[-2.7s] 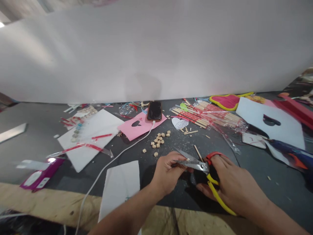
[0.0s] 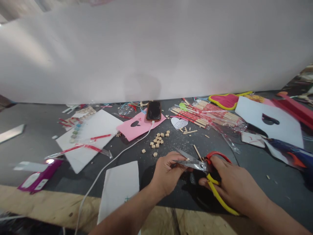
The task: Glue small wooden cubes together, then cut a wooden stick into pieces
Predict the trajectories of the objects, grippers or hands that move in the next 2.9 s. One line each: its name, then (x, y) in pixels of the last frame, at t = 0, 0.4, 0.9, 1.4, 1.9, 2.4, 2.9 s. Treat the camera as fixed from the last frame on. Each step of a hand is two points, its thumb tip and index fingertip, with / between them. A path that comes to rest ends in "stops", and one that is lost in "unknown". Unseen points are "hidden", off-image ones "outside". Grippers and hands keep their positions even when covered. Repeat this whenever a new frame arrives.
right hand: (201, 177)/(209, 168) (217, 177)/(211, 171) (210, 174)/(211, 170) (201, 183)/(207, 164) (210, 176)/(209, 170) (217, 179)/(208, 169) (203, 174)/(209, 169)

